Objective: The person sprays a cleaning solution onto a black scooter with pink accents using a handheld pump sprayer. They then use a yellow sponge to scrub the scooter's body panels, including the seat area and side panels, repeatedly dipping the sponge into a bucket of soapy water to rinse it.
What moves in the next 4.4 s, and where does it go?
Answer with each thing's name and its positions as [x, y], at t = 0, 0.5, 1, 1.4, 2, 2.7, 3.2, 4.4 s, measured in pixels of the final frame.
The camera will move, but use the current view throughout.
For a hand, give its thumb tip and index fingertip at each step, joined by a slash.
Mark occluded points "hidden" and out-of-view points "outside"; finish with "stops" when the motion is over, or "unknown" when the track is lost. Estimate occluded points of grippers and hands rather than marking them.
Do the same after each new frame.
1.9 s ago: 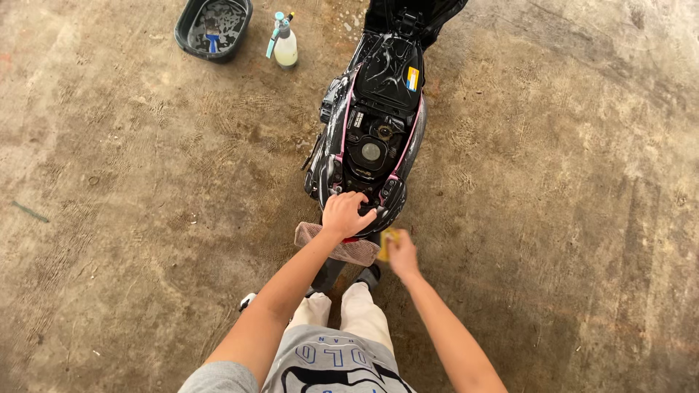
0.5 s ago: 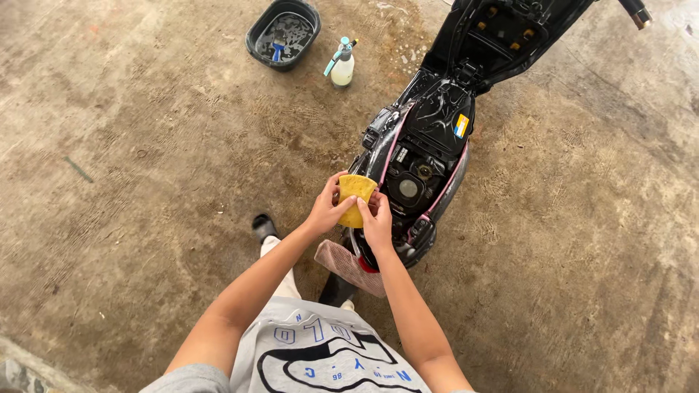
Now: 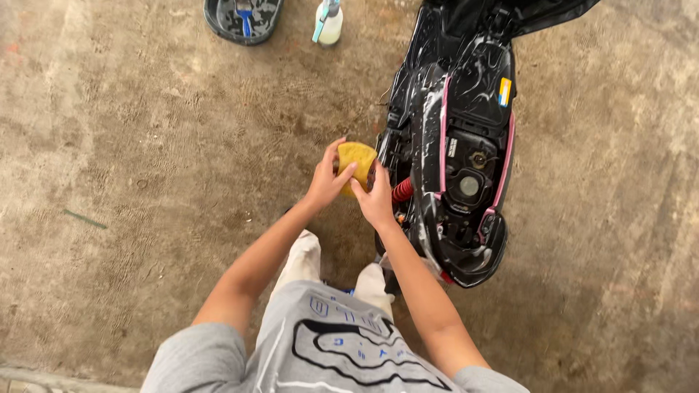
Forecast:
yellow sponge: [355, 166] [293, 96] [229, 7] outside outside [254, 6] [261, 24] [269, 20]
left hand: [353, 165]/[342, 140] [296, 98]/[286, 68] [222, 11]/outside outside outside [261, 34]/[254, 21] [249, 25]/[248, 10] [262, 17]/[262, 15]
right hand: [352, 182]/[372, 159] [283, 124]/[315, 71] [225, 28]/outside outside outside [265, 39]/[272, 28] [254, 30]/[260, 28] [264, 15]/[283, 18]

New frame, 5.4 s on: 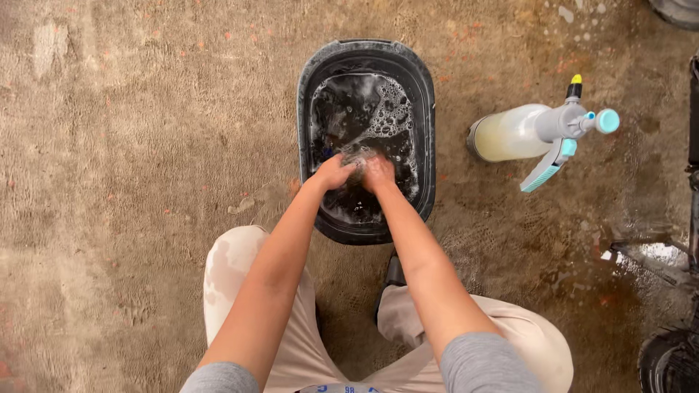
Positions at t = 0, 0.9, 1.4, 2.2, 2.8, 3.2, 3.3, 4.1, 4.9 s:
yellow sponge: hidden [388, 123] [364, 164] [365, 164] [389, 120] [544, 123] [643, 72] hidden outside
left hand: [353, 167]/[343, 157] [365, 126]/[368, 131] [362, 163]/[349, 157] [370, 161]/[353, 149] [396, 133]/[382, 115] [540, 130]/[482, 105] [616, 95]/[525, 81] unknown
right hand: [366, 160]/[371, 151] [376, 124]/[396, 123] [363, 171]/[372, 158] [362, 162]/[367, 157] [377, 129]/[393, 121] [536, 116]/[587, 50] [629, 79]/outside unknown

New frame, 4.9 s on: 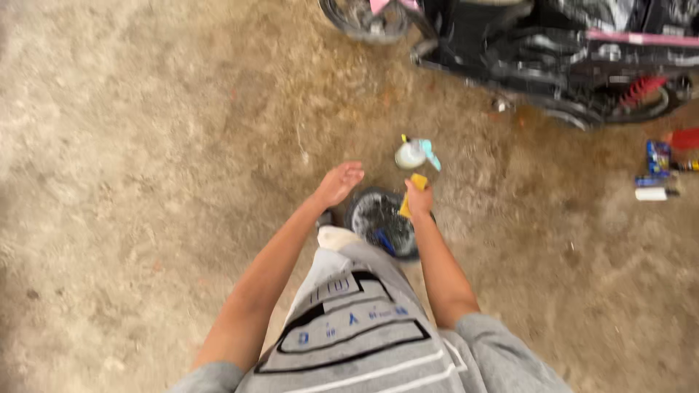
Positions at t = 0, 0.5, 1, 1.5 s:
yellow sponge: [414, 193] [336, 41] outside outside
left hand: [365, 179]/[364, 169] [322, 31]/[323, 25] outside outside
right hand: [405, 180]/[416, 179] [339, 37]/[347, 38] outside outside

